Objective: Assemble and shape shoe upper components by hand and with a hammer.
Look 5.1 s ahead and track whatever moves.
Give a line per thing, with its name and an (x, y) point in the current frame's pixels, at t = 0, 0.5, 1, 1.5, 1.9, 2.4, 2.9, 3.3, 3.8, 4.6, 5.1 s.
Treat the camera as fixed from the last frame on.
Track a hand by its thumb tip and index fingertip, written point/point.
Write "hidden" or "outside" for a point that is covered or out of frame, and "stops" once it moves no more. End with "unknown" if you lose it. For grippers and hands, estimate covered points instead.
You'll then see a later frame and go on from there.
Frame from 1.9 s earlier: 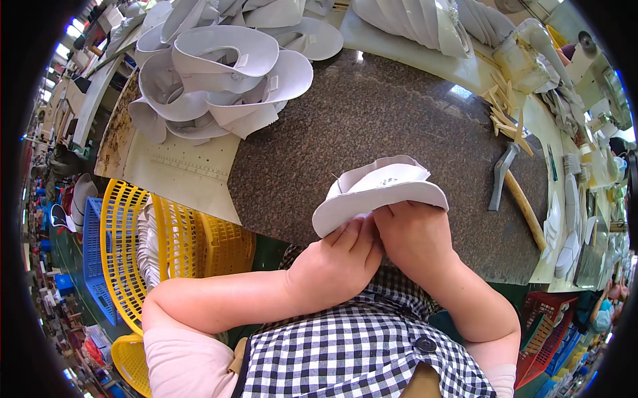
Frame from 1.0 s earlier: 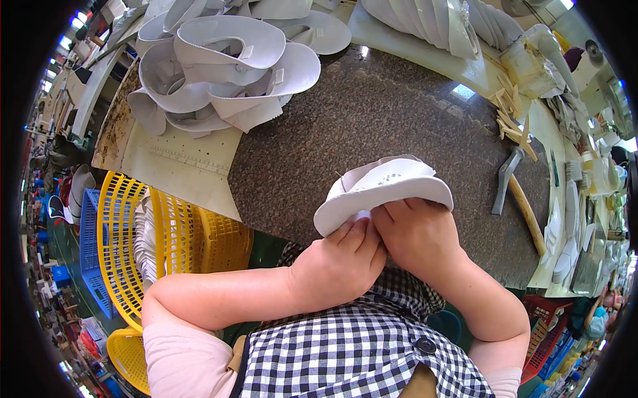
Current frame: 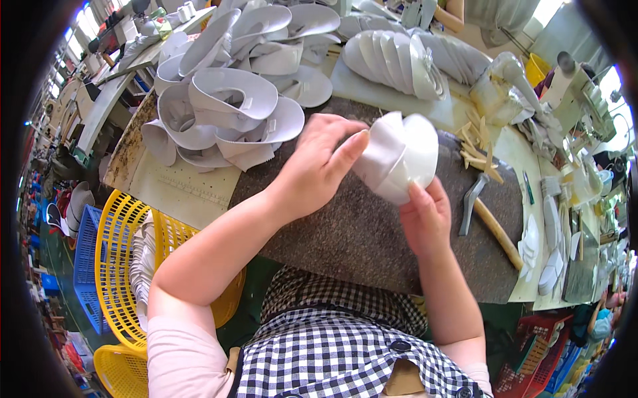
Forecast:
white shoe upper with beaded ornament: (399, 157) (359, 220) (423, 165) (418, 177) (428, 167) (423, 170) (421, 182) (409, 191) (407, 183) (388, 182) (396, 180)
left hand: (363, 142)/(361, 134) (332, 106)/(328, 117) (407, 131)/(385, 148) (402, 151)/(395, 156) (399, 172)/(396, 159) (397, 200)/(399, 177) (374, 213)/(384, 208) (351, 217)/(367, 219) (375, 217)/(393, 199) (375, 227)/(368, 227) (383, 164)/(382, 172)
right hand: (406, 191)/(399, 170) (373, 280)/(371, 256) (413, 205)/(411, 181) (402, 212)/(400, 189) (417, 197)/(419, 179) (414, 204)/(413, 187) (397, 230)/(400, 197) (397, 225)/(393, 197) (401, 206)/(397, 189) (387, 213)/(387, 201) (375, 235)/(386, 200)

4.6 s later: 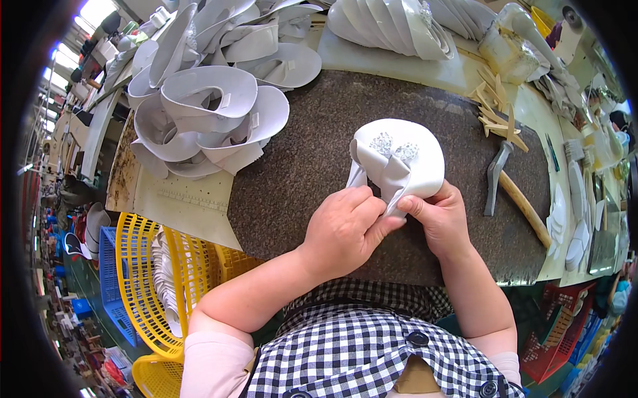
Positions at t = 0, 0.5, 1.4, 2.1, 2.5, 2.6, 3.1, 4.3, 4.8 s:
white shoe upper with beaded ornament: (399, 162) (407, 163) (430, 168) (424, 187) (359, 179) (364, 181) (368, 177) (360, 174) (362, 201)
left hand: (389, 217)/(381, 217) (389, 147)/(389, 156) (407, 169)/(406, 163) (411, 224)/(415, 202) (371, 235)/(376, 225) (367, 240)/(372, 231) (357, 241)/(374, 220) (323, 174)/(319, 137) (325, 126)/(335, 123)
right hand: (401, 199)/(400, 183) (389, 228)/(399, 185) (421, 207)/(411, 189) (435, 226)/(415, 203) (423, 256)/(421, 240) (409, 259)/(415, 231) (387, 238)/(391, 226) (360, 204)/(347, 191) (394, 255)/(388, 256)

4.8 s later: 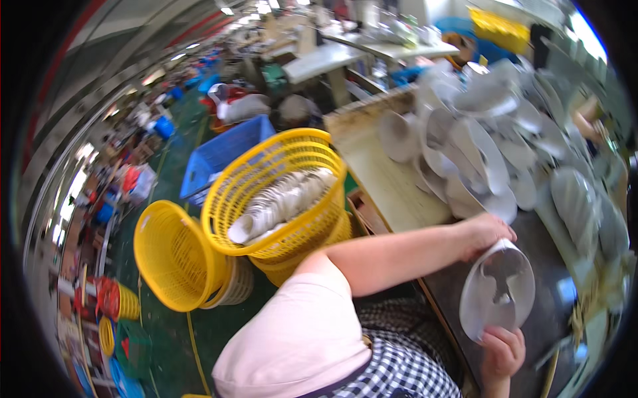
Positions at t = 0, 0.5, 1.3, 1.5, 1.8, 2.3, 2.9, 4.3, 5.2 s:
white shoe upper with beaded ornament: (496, 292) (502, 287) (483, 309) (483, 309) (483, 310) (479, 309) (485, 308) (484, 307) (511, 296)
left hand: (510, 233)/(513, 236) (480, 316)/(512, 310) (472, 307)/(481, 307) (474, 305)/(481, 306) (464, 313)/(479, 307) (450, 322)/(474, 313) (467, 308)/(497, 298) (463, 324)/(487, 286) (491, 326)/(511, 308)
right hand: (487, 336)/(487, 333) (479, 332)/(484, 318) (485, 330)/(489, 324) (485, 329)/(490, 315) (485, 336)/(488, 318) (481, 342)/(485, 324) (485, 326)/(494, 312) (458, 348)/(470, 327) (503, 330)/(509, 319)

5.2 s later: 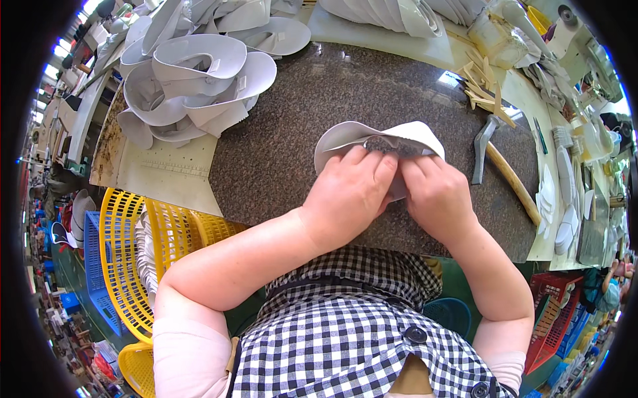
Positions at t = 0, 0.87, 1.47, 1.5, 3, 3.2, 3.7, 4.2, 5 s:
white shoe upper with beaded ornament: (381, 147) (385, 171) (368, 166) (368, 166) (376, 163) (383, 158) (383, 172) (411, 158) (410, 174)
left hand: (386, 194)/(391, 160) (349, 227)/(365, 219) (330, 206)/(348, 186) (327, 205)/(346, 186) (339, 212)/(350, 193) (344, 237)/(376, 180) (380, 270)/(381, 229) (405, 232)/(410, 188) (404, 202)/(405, 197)
right hand: (407, 186)/(403, 170) (419, 216)/(404, 197) (382, 219)/(377, 191) (380, 218)/(375, 190) (387, 215)/(382, 198) (389, 221)/(383, 202) (410, 220)/(410, 207) (442, 169)/(445, 145) (444, 183)/(443, 162)

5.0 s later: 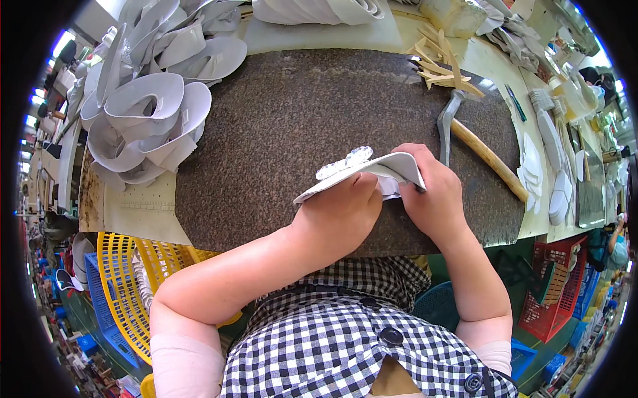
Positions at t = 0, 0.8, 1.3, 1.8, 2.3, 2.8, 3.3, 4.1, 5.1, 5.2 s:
white shoe upper with beaded ornament: (367, 172) (359, 178) (355, 188) (365, 166) (371, 132) (386, 165) (392, 152) (377, 169) (365, 161) (363, 161)
left hand: (366, 202)/(366, 197) (375, 218)/(381, 182) (357, 235)/(384, 205) (370, 209)/(381, 177) (375, 196)/(377, 180) (318, 214)/(329, 186) (345, 188)/(354, 165) (329, 198)/(344, 176) (318, 197)/(324, 178) (318, 195)/(323, 176)
right hand: (407, 175)/(401, 153) (399, 177)/(398, 157) (400, 175)/(397, 153) (400, 172)/(398, 153) (407, 178)/(411, 150) (390, 199)/(388, 177) (383, 184)/(384, 168) (371, 206)/(370, 190) (355, 204)/(345, 166) (353, 205)/(342, 170)

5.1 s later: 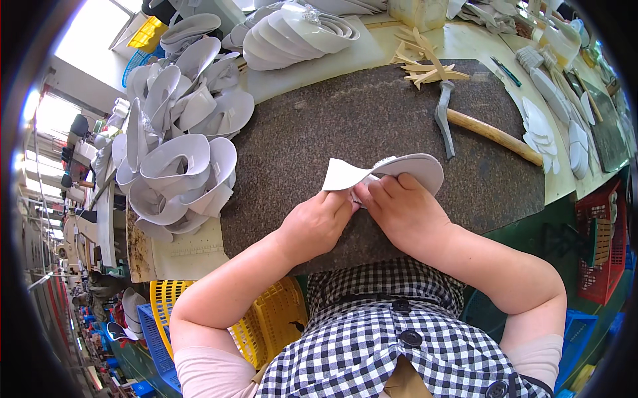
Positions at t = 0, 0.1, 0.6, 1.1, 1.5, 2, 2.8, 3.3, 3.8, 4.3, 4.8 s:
white shoe upper with beaded ornament: (382, 172) (380, 173) (384, 170) (373, 177) (375, 178) (366, 191) (383, 175) (379, 166) (377, 178) (380, 188) (392, 185)
left hand: (348, 215)/(350, 196) (347, 213)/(348, 195) (347, 206)/(349, 188) (333, 211)/(338, 191) (324, 222)/(337, 204) (323, 226)/(346, 202) (340, 227)/(341, 202) (362, 221)/(368, 193) (355, 221)/(360, 186) (355, 238)/(370, 216) (395, 261)/(402, 214)
right hand: (382, 213)/(365, 182) (380, 215)/(363, 186) (368, 204)/(368, 186) (369, 213)/(366, 193) (365, 217)/(361, 198) (374, 233)/(366, 218) (407, 224)/(394, 200) (391, 218)/(384, 198) (391, 214)/(380, 198) (410, 234)/(392, 217) (439, 197)/(435, 177)

